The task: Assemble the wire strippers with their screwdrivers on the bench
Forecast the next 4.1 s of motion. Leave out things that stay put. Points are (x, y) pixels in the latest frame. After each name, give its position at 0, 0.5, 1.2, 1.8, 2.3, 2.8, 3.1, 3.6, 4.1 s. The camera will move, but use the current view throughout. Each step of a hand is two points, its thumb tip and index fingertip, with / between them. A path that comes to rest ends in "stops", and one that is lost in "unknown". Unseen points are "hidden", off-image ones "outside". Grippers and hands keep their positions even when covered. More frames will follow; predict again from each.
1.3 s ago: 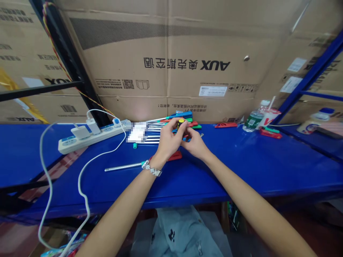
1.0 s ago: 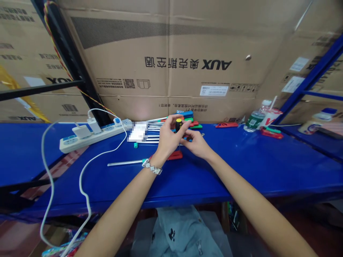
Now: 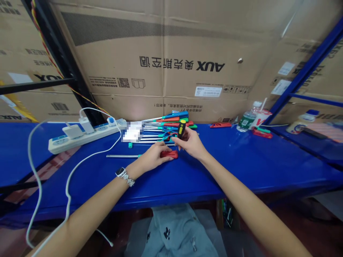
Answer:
black and yellow screwdriver: (181, 133) (188, 139) (187, 159) stops
red long-nozzle lighter: (167, 154) (162, 155) (169, 139) (181, 133) (182, 134) (189, 137) stops
left hand: (174, 157)/(173, 152) (171, 160)/(170, 150) (168, 145)/(170, 139) (170, 132)/(164, 121) (174, 132)/(167, 125) (178, 128)/(171, 124) (177, 126)/(171, 124) (205, 127)/(204, 125) (215, 125)/(215, 125)
right hand: (170, 137)/(177, 136) (181, 140)/(190, 146) (180, 143)/(175, 132) (190, 124)/(182, 117) (166, 121)/(165, 115) (175, 120)/(173, 117) (197, 130)/(193, 127) (224, 135)/(217, 129) (222, 127)/(219, 121)

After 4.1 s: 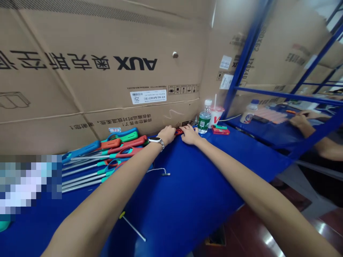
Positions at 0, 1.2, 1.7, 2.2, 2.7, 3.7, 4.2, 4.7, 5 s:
black and yellow screwdriver: (123, 215) (123, 215) (123, 215) (123, 215) (123, 215) (123, 215) (123, 215) (93, 242) (93, 239)
red lighter casing half: (178, 132) (75, 227) (74, 228) (83, 228) (83, 228) (83, 228) (83, 228) (85, 224) (83, 223)
red lighter casing half: (178, 131) (75, 225) (74, 224) (83, 223) (83, 223) (83, 223) (83, 223) (87, 219) (86, 216)
blue long-nozzle lighter: (83, 151) (83, 151) (83, 151) (83, 151) (83, 151) (119, 138) (105, 143) (110, 147) (110, 147)
left hand: (174, 136)/(174, 134) (32, 251)/(59, 235) (26, 252)/(48, 234) (59, 183)/(66, 173) (51, 172)/(63, 164) (114, 139)/(126, 133) (95, 151)/(105, 146) (81, 246)/(80, 228) (85, 242)/(83, 222)
right hand: (183, 135)/(179, 128) (73, 235)/(77, 224) (66, 245)/(59, 225) (90, 168)/(87, 167) (105, 158)/(100, 155) (130, 136)/(124, 131) (123, 152)/(119, 145) (95, 234)/(114, 224) (106, 231)/(113, 221)

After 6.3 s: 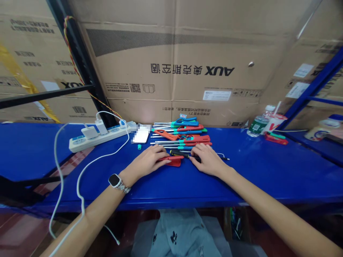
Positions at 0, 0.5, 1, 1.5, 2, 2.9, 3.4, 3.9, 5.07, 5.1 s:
red lighter casing half: (171, 163) (163, 164) (163, 164) (165, 159) (174, 165) (178, 167) stops
red lighter casing half: (171, 158) (174, 146) (171, 145) (167, 136) (167, 136) (171, 130) (173, 138) stops
metal nozzle tube with wire: (218, 154) (218, 154) (218, 154) (218, 154) (218, 154) (218, 154) (218, 154) (218, 154) (188, 150) (188, 150)
left hand: (169, 161)/(169, 159) (171, 145)/(171, 143) (160, 143)/(160, 145) (154, 161)/(153, 160) (167, 169)/(163, 163) (165, 131)/(165, 127) (175, 128)/(179, 128) (175, 133)/(177, 132) (178, 155)/(180, 152) (178, 155)/(180, 151)
right hand: (191, 157)/(193, 158) (178, 140)/(177, 143) (179, 153)/(180, 142) (170, 165)/(172, 163) (187, 139)/(188, 141) (167, 133)/(174, 133) (193, 128)/(190, 123) (194, 133)/(190, 129) (193, 151)/(194, 151) (193, 151)/(194, 151)

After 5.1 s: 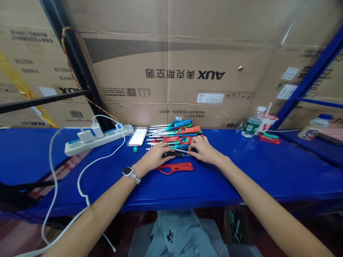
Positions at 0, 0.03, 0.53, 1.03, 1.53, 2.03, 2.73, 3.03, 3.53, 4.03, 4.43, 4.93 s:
metal nozzle tube with wire: (181, 151) (181, 151) (167, 143) (158, 134) (157, 135) (157, 138) (157, 142) (162, 146) (154, 156) (151, 163) (140, 162) (140, 162)
left hand: (173, 157)/(175, 154) (173, 156)/(175, 153) (168, 138)/(166, 143) (144, 124)/(145, 130) (141, 126)/(141, 131) (143, 130)/(142, 133) (144, 136)/(142, 141) (158, 140)/(155, 150) (166, 153)/(160, 161) (167, 162)/(167, 159) (173, 171)/(173, 168) (170, 169)/(173, 169)
right hand: (188, 153)/(189, 152) (188, 152)/(189, 152) (172, 145)/(174, 146) (176, 152)/(180, 153) (179, 143)/(181, 148) (173, 157)/(179, 153) (175, 154)/(181, 157) (174, 157)/(179, 161) (170, 166)/(173, 163) (172, 167)/(174, 168) (171, 163)/(172, 164) (170, 159)/(171, 161)

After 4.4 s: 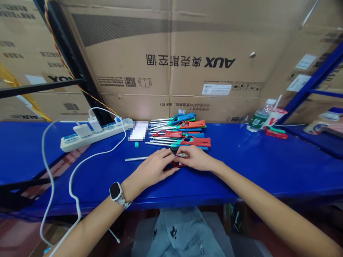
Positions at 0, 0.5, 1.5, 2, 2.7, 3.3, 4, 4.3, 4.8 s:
left hand: (178, 168)/(178, 164) (175, 166)/(178, 165) (169, 161)/(176, 162) (169, 163)/(177, 163) (172, 167)/(175, 165) (170, 162)/(175, 164) (174, 167)/(174, 168) stops
right hand: (176, 159)/(177, 160) (175, 155)/(175, 157) (178, 153)/(174, 154) (176, 155)/(174, 153) (175, 158)/(172, 154) (175, 157)/(172, 154) (176, 158)/(175, 153) (180, 157)/(180, 157) (184, 161)/(180, 161)

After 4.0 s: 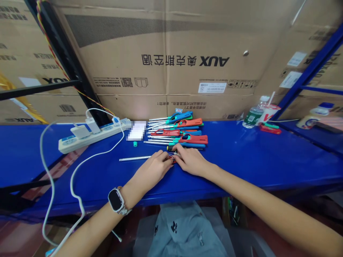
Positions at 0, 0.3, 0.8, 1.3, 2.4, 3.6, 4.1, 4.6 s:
metal nozzle tube with wire: (139, 158) (141, 155) (141, 155) (141, 154) (140, 155) (131, 159) stops
left hand: (172, 164)/(173, 165) (171, 162)/(173, 164) (172, 163)/(174, 162) (178, 162)/(178, 158) (176, 162)/(175, 155) (166, 155)/(167, 160) (169, 154)/(172, 157) (168, 155)/(169, 158)
right hand: (174, 156)/(172, 151) (178, 155)/(177, 155) (181, 159)/(178, 158) (180, 162)/(177, 159) (181, 162)/(177, 157) stops

